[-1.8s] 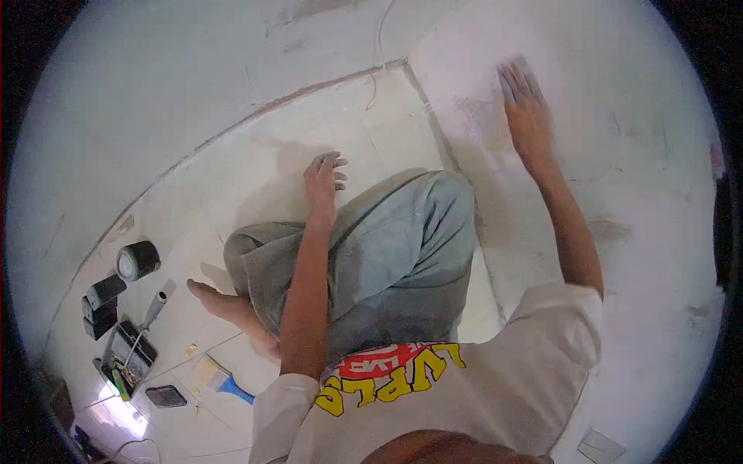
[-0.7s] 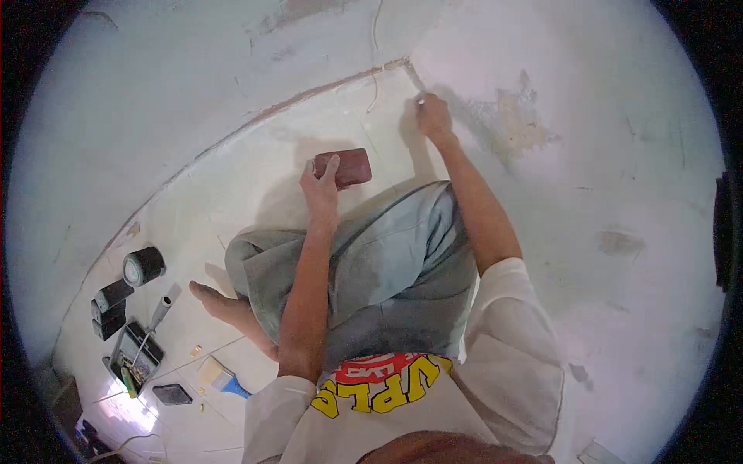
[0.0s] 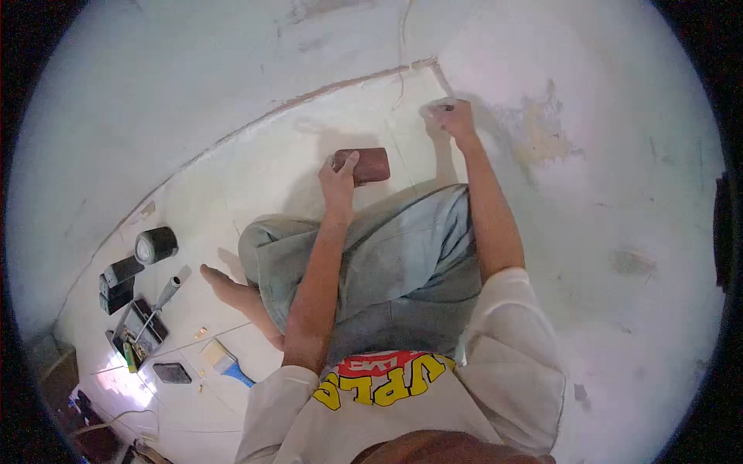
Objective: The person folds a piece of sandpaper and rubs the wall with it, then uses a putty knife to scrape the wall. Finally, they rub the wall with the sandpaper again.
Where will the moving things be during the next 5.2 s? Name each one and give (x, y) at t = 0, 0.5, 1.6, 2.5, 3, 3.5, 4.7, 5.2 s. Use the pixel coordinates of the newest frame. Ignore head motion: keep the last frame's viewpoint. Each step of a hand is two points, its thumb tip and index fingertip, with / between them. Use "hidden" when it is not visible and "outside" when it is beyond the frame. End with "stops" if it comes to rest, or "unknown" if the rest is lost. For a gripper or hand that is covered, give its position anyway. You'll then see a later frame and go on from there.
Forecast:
white cigarette: (441, 108) (427, 123) (441, 130) (412, 127) (412, 126) (413, 124) hidden (337, 159)
right hand: (433, 108)/(435, 107) (441, 120)/(427, 113) (450, 134)/(441, 125) (400, 132)/(406, 121) (398, 132)/(407, 121) (400, 128)/(407, 117) (382, 136)/(389, 116) (359, 168)/(368, 142)

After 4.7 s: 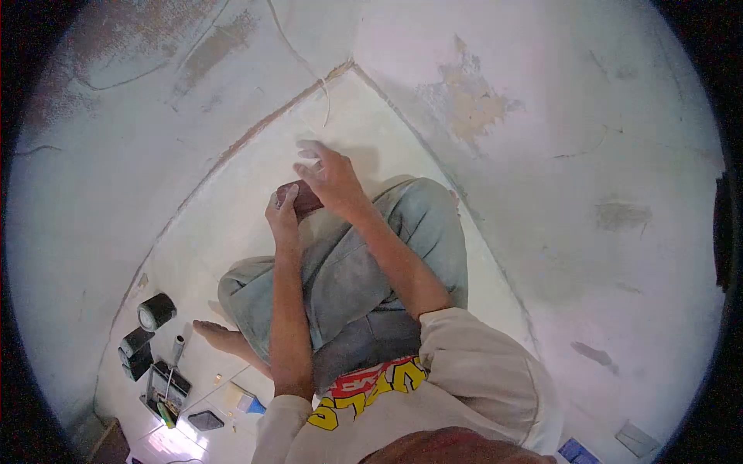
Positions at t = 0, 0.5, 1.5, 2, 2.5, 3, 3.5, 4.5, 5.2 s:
reddish-brown sandpaper: (301, 197) (293, 190) (287, 187) (283, 189) (308, 111) (256, 121) (249, 120) (316, 59) (258, 89)
white cigarette: hidden (272, 197) hidden hidden (268, 198) (226, 200) (210, 203) (190, 214) (194, 203)
left hand: (293, 183)/(297, 181) (281, 178)/(286, 177) (276, 178)/(283, 172) (276, 183)/(278, 175) (270, 186)/(269, 182) (219, 196)/(223, 191) (204, 199)/(207, 194) (186, 213)/(188, 207) (190, 202)/(192, 197)
right hand: (300, 164)/(303, 141) (292, 199)/(296, 171) (291, 202)/(285, 168) (281, 179)/(287, 156) (306, 102)/(300, 102) (245, 127)/(261, 116) (242, 126)/(254, 113) (295, 65)/(304, 58) (246, 104)/(255, 85)

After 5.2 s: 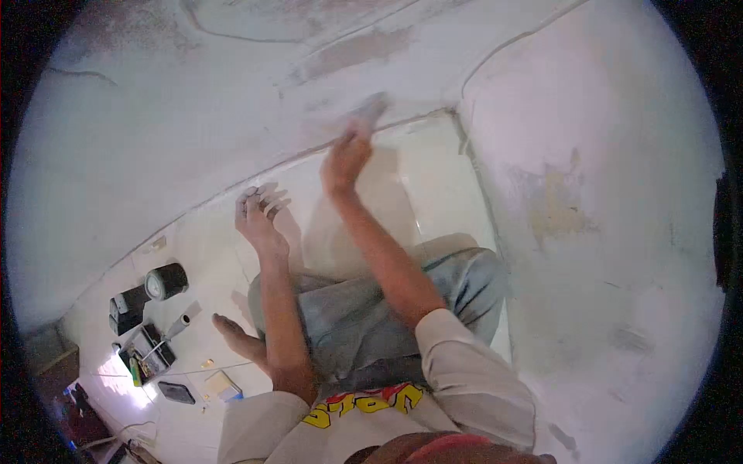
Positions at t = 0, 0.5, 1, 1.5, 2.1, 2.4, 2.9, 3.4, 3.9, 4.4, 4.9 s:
reddish-brown sandpaper: (371, 107) (375, 103) (455, 101) (449, 71) (459, 59) (327, 94) (316, 102) (325, 101) (313, 113) (385, 86) (399, 72)
white cigarette: (254, 195) (251, 195) (239, 201) (235, 204) (231, 202) (242, 201) (239, 195) (238, 197) (236, 203) (232, 203) (225, 204)
left hand: (251, 193)/(254, 187) (248, 191)/(251, 185) (236, 197)/(240, 190) (231, 201)/(235, 194) (231, 198)/(233, 192) (242, 195)/(243, 190) (240, 195)/(241, 188) (236, 196)/(234, 189) (235, 199)/(232, 191) (232, 199)/(232, 190) (225, 197)/(224, 190)
right hand: (354, 117)/(369, 100) (367, 104)/(396, 91) (460, 97)/(459, 93) (430, 72)/(448, 68) (422, 63)/(427, 56) (307, 102)/(339, 82) (291, 115)/(327, 91) (301, 114)/(339, 90) (293, 133)/(312, 100) (362, 93)/(393, 80) (373, 82)/(390, 73)

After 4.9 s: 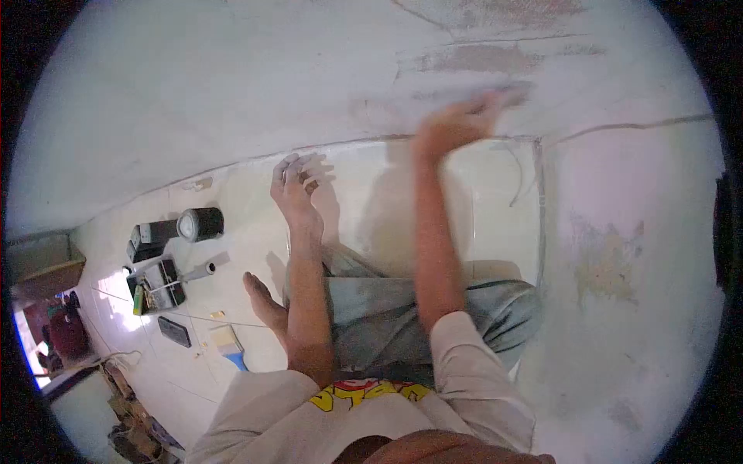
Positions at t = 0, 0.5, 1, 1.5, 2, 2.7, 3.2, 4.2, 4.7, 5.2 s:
reddish-brown sandpaper: (509, 94) (518, 98) (540, 100) (551, 97) (513, 90) (512, 99) (535, 96) (531, 94) (517, 96) (534, 98)
white cigarette: (293, 166) (297, 169) (314, 169) (305, 170) (306, 173) (306, 164) (307, 164) (291, 170) stops
left hand: (295, 159)/(295, 152) (294, 164)/(298, 156) (316, 160)/(323, 153) (308, 162)/(314, 156) (309, 162)/(316, 157) (307, 157)/(314, 152) (309, 156)/(316, 151) (293, 162)/(300, 155) (297, 160)/(303, 155) (302, 161)/(306, 155)
right hand: (482, 95)/(497, 90) (499, 94)/(519, 91) (512, 91)/(522, 91) (536, 87)/(541, 81) (485, 87)/(503, 87) (493, 96)/(507, 94) (514, 92)/(528, 89) (504, 89)/(520, 88) (498, 88)/(515, 87) (520, 92)/(523, 87)

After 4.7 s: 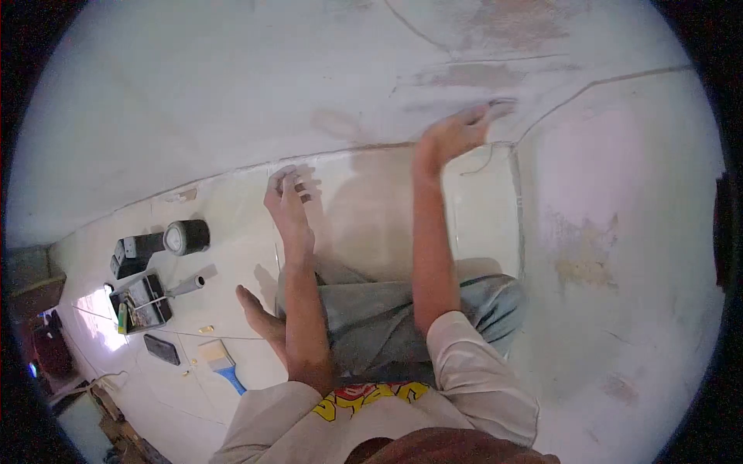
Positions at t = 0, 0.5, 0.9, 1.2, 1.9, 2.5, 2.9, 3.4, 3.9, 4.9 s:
reddish-brown sandpaper: (499, 107) (514, 108) (514, 107) (418, 109) (523, 104) (493, 105) (515, 105) (535, 110) (422, 105) (443, 109)
white cigarette: (288, 180) (289, 179) (285, 178) (311, 181) (292, 179) (306, 176) (294, 180) (290, 180) (290, 186) (301, 175)
left hand: (290, 170)/(294, 165) (295, 170)/(297, 164) (290, 169)/(293, 165) (322, 168)/(321, 161) (301, 167)/(302, 166) (313, 168)/(316, 161) (302, 170)/(304, 166) (297, 172)/(300, 164) (295, 177)/(299, 171) (306, 166)/(311, 160)
right hand: (483, 100)/(496, 98) (502, 104)/(504, 98) (480, 100)/(493, 100) (389, 112)/(424, 101) (487, 102)/(490, 94) (453, 109)/(466, 104) (486, 101)/(504, 99) (512, 102)/(520, 102) (391, 107)/(418, 102) (413, 109)/(451, 109)

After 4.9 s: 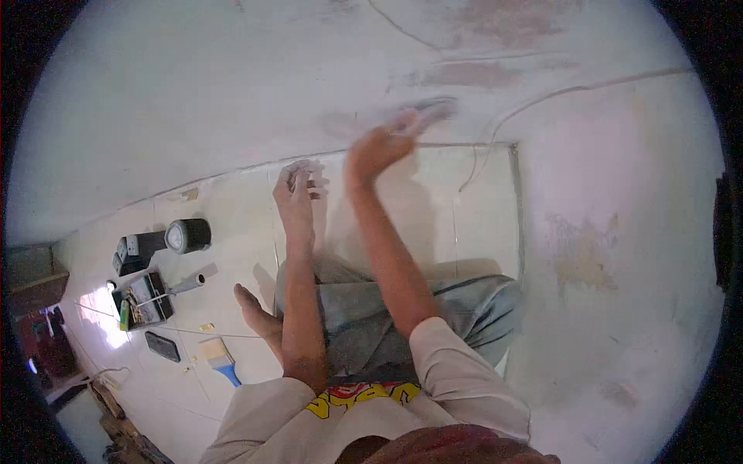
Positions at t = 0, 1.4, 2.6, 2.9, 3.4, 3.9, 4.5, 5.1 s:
reddish-brown sandpaper: (435, 109) (412, 112) (475, 108) (418, 114) (451, 110) (507, 114) (513, 109) (522, 112)
right hand: (405, 110)/(445, 109) (386, 113)/(424, 110) (440, 112)/(460, 107) (387, 122)/(424, 113) (420, 112)/(446, 111) (493, 107)/(499, 103) (493, 104)/(495, 96) (519, 110)/(515, 101)

